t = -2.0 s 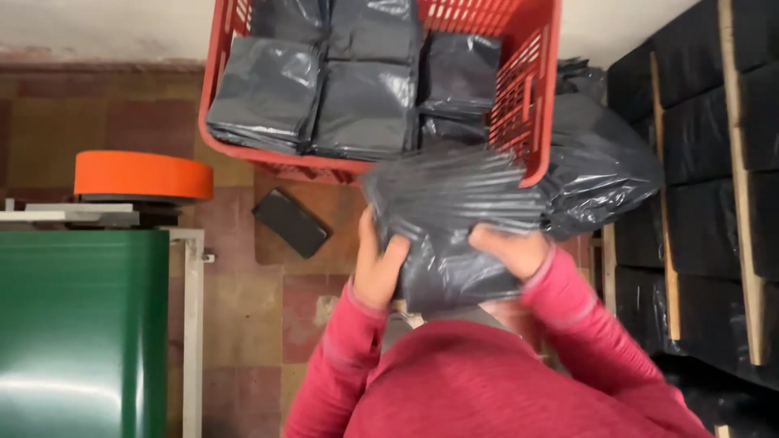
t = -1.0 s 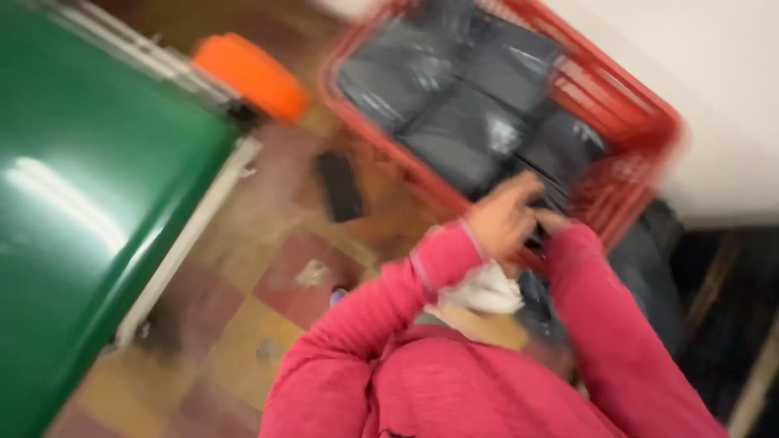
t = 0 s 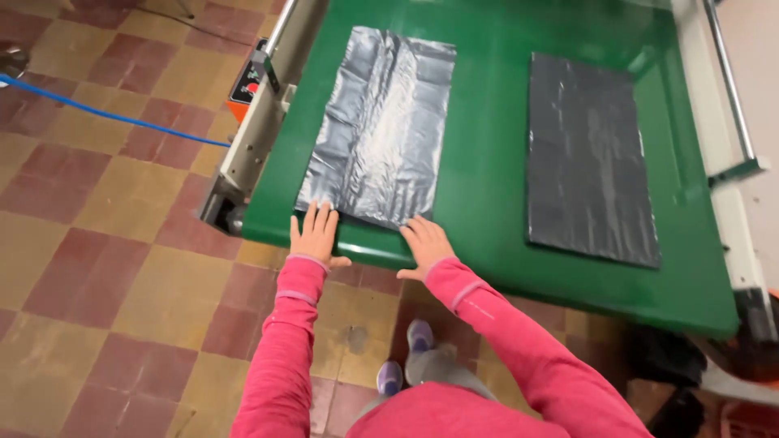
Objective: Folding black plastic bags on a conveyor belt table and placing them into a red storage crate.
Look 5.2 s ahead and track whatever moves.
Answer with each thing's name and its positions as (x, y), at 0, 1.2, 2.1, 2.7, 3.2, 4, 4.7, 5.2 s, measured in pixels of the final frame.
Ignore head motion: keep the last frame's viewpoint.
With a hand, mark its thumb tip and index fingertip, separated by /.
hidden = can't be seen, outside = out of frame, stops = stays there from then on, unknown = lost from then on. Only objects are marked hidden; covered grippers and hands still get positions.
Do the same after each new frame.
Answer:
black plastic bag: (380, 128) (393, 103) (412, 147) (392, 158) (401, 162) (409, 189) (398, 177) (398, 177)
black plastic bag: (589, 158) (589, 158) (589, 158) (589, 158) (589, 158) (589, 158) (590, 148) (569, 164)
left hand: (345, 258)/(332, 207) (349, 218)/(336, 196) (379, 88)/(372, 88) (326, 129)/(365, 146) (350, 192)/(356, 174) (381, 165)/(367, 181) (540, 240)/(545, 230) (532, 182)/(527, 182)
right hand: (401, 269)/(404, 222) (431, 215)/(417, 198) (467, 111)/(473, 102) (447, 163)/(446, 149) (423, 193)/(426, 187) (429, 206)/(424, 204) (613, 268)/(636, 234) (652, 207)/(650, 197)

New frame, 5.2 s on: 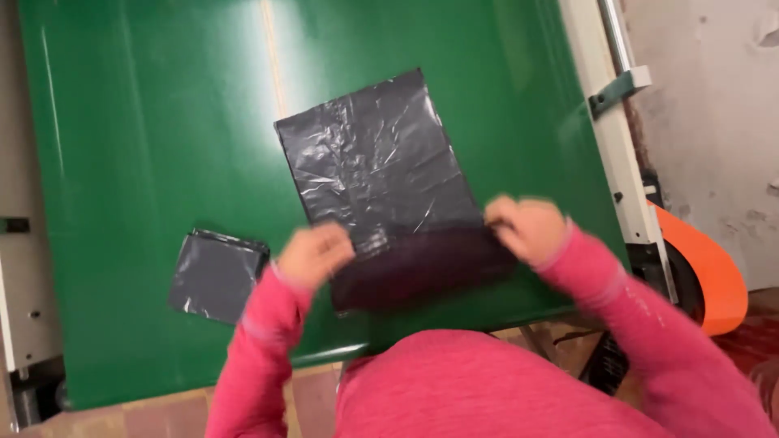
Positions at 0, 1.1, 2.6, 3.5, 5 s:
black plastic bag: (219, 276) (219, 276) (219, 276) (295, 323) hidden
black plastic bag: (389, 201) (388, 219) (344, 236) (303, 306) outside
left hand: (349, 250)/(347, 247) (289, 230)/(307, 209) (280, 274)/(268, 273) (289, 323)/(281, 318) (180, 392)/(159, 374)
right hand: (496, 228)/(489, 219) (436, 230)/(429, 225) (343, 260)/(341, 233) (319, 311)/(322, 287) (254, 390)/(222, 366)

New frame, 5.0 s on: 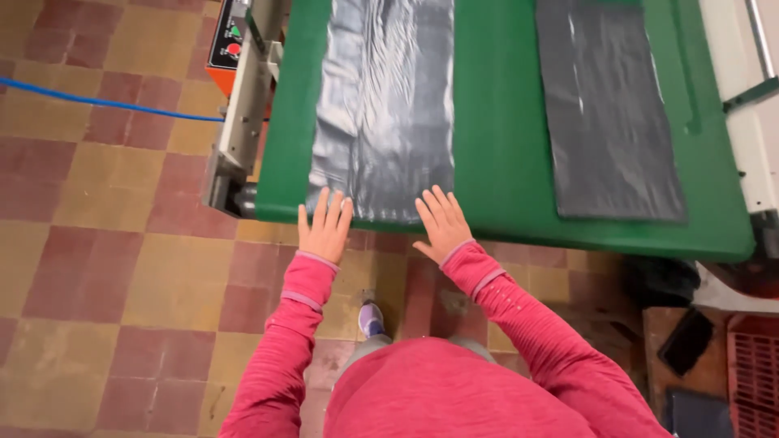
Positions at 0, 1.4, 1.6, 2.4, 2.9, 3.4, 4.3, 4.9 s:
black plastic bag: (385, 103) (394, 113) (379, 134) (409, 159) (417, 146) stops
black plastic bag: (609, 109) (609, 109) (609, 109) (609, 109) (609, 109) (618, 136) (573, 149) (595, 151)
left hand: (343, 232)/(348, 201) (339, 101)/(358, 113) (281, 126)/(325, 136) (386, 143)/(384, 170) (409, 125)/(381, 122) (582, 244)/(598, 233) (588, 106)/(571, 100) (554, 159)/(533, 129)
right hand: (417, 245)/(419, 202) (428, 85)/(426, 73) (429, 152)/(425, 142) (411, 204)/(407, 195) (479, 206)/(470, 193) (676, 265)/(676, 245) (626, 92)/(633, 83) (643, 188)/(641, 175)

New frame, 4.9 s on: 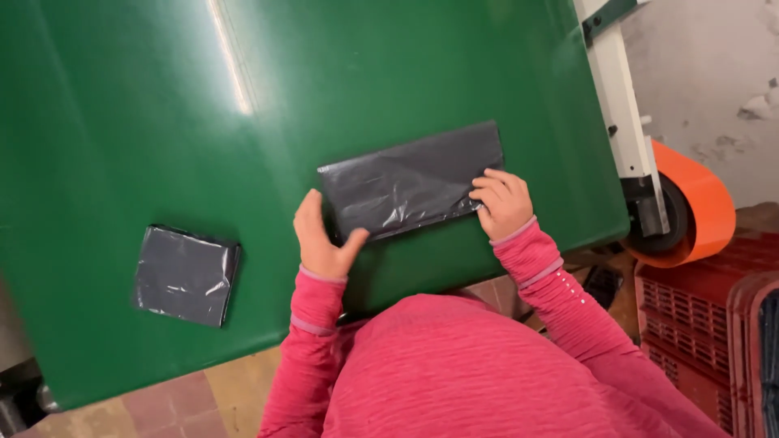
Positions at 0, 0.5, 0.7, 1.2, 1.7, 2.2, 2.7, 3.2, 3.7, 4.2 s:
black plastic bag: (186, 275) (186, 275) (186, 275) (186, 275) (202, 273) (202, 301) (508, 340) hidden hidden hidden
black plastic bag: (411, 181) (435, 196) (443, 182) (468, 181) (223, 238) (211, 283) (518, 342) (638, 383) (619, 370) (637, 410)
left hand: (356, 226)/(319, 192) (418, 203)/(412, 220) (406, 150)/(402, 177) (426, 183)/(409, 182) (174, 246)/(153, 246) (195, 269)/(173, 264) (495, 382)/(512, 376) (625, 402)/(644, 392) (614, 385)/(638, 366) (504, 398)/(511, 370)
right hand: (484, 203)/(476, 193) (434, 252)/(422, 238) (462, 213)/(457, 196) (472, 200)/(472, 184) (249, 255)/(252, 221) (220, 290)/(208, 230) (529, 355)/(527, 357) (598, 387)/(613, 379) (583, 382)/(595, 387) (503, 376)/(521, 363)

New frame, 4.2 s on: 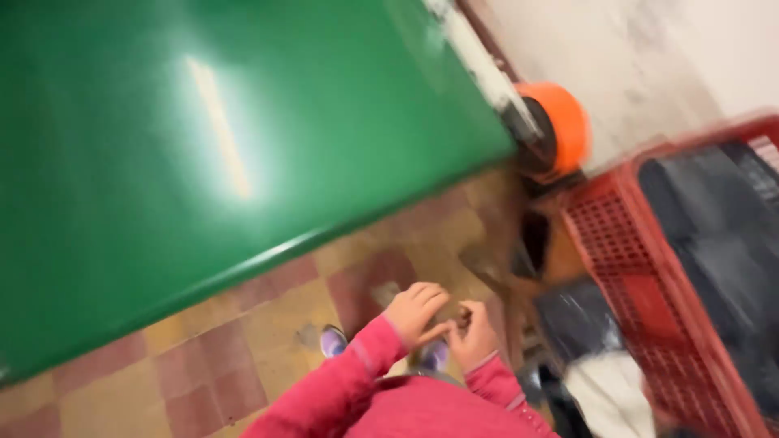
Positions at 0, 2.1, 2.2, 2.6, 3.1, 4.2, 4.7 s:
black plastic bag: hidden (31, 237) (53, 227) (135, 196) (95, 185) (188, 220) (147, 215)
left hand: (445, 327)/(445, 297) (45, 321)/(44, 313) (16, 289)/(11, 285) (51, 169)/(46, 172) (34, 200)/(95, 194) (148, 206)/(156, 223) (284, 232)/(288, 211)

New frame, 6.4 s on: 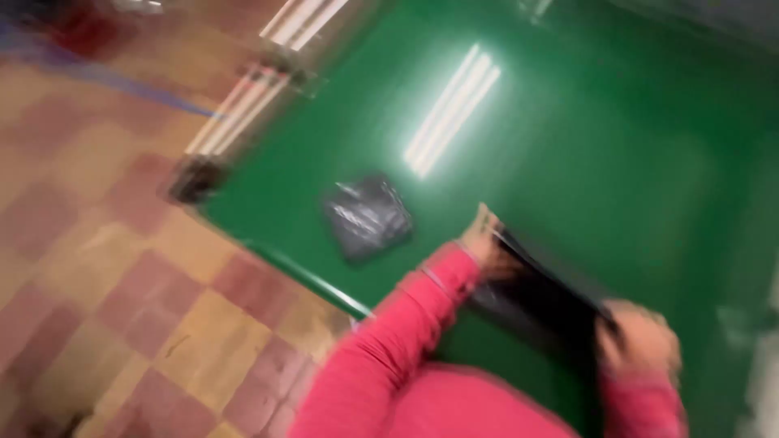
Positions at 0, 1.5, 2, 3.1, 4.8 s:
black plastic bag: (368, 217) (368, 217) (394, 231) outside hidden
black plastic bag: (545, 296) (585, 359) (398, 217) outside hidden
left hand: (501, 223)/(524, 236) (578, 326)/(567, 308) (391, 200)/(382, 187) outside (342, 323)/(339, 287)
right hand: (608, 331)/(612, 314) (580, 393)/(584, 382) (423, 254)/(452, 232) outside unknown

